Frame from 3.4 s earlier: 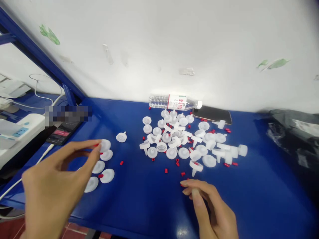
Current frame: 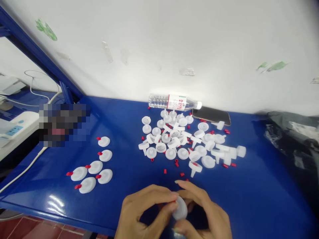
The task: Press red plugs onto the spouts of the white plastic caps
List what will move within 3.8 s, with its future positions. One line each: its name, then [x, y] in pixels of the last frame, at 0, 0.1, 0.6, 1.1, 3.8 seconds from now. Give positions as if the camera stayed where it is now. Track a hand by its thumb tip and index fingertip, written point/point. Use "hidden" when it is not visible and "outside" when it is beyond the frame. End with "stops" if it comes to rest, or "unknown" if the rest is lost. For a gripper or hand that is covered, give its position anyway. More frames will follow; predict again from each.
white spouted cap: [180, 208] [163, 186] [119, 157] stops
white spouted cap: [195, 167] [195, 167] [195, 167] [196, 166] [125, 173]
small red plug: [176, 201] [162, 191] [114, 157] stops
left hand: [172, 201]/[180, 200] [156, 187]/[162, 183] [115, 156]/[118, 155] [138, 179]/[144, 170] [153, 186]/[157, 174]
right hand: [170, 225]/[178, 184] [182, 219]/[182, 180] [195, 183]/[194, 173] [202, 176]/[198, 170] [194, 164]/[196, 151]

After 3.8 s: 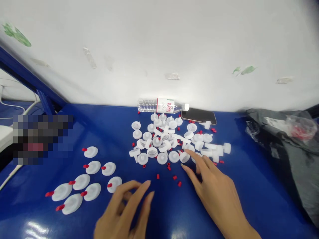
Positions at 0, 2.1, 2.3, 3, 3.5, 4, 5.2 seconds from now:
white spouted cap: [184, 157] [130, 174] [119, 166] hidden hidden [121, 165] [121, 165]
white spouted cap: [143, 159] [143, 159] [143, 159] [143, 159] [145, 161] hidden [184, 202]
small red plug: [158, 177] [123, 175] hidden hidden hidden [117, 164] [117, 164]
small red plug: [144, 166] [144, 166] [144, 166] [144, 166] [144, 166] [144, 166] [162, 185]
left hand: [145, 195]/[149, 181] [120, 183]/[125, 177] [115, 164]/[120, 164] [136, 164]/[138, 154] [140, 162]/[145, 159] unknown

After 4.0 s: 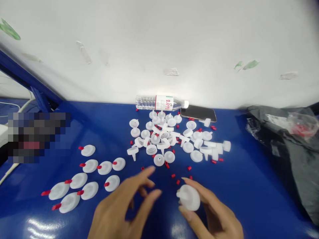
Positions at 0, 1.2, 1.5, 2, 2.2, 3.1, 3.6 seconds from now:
white spouted cap: hidden [182, 201] [173, 192] [110, 152] stops
white spouted cap: [159, 160] [159, 160] [159, 160] [159, 160] [159, 160] [190, 196] [209, 189]
small red plug: [143, 169] [159, 186] [166, 193] [104, 150] stops

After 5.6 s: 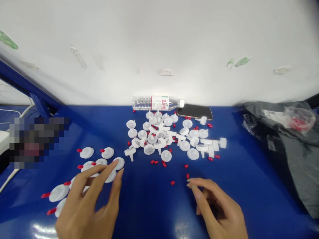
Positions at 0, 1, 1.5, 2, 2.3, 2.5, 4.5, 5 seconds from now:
white spouted cap: [130, 153] [203, 195] [195, 185] [185, 197] [182, 197] [163, 183] [80, 185] [80, 185]
small red plug: [172, 183] [169, 181] [168, 180] hidden hidden hidden [70, 186] [70, 186]
right hand: [193, 190]/[189, 184] [198, 198]/[205, 184] [196, 193]/[196, 176] [182, 205]/[182, 189] [181, 205]/[181, 188] [188, 198]/[185, 184] unknown

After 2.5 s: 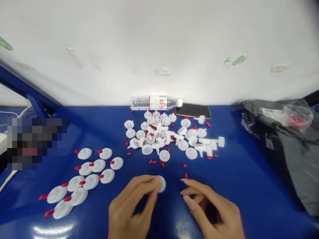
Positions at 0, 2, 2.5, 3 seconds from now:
white spouted cap: [160, 184] [78, 187] stops
left hand: [155, 189]/[161, 187] [148, 166]/[154, 161] [137, 166]/[138, 157] [142, 166]/[145, 161]

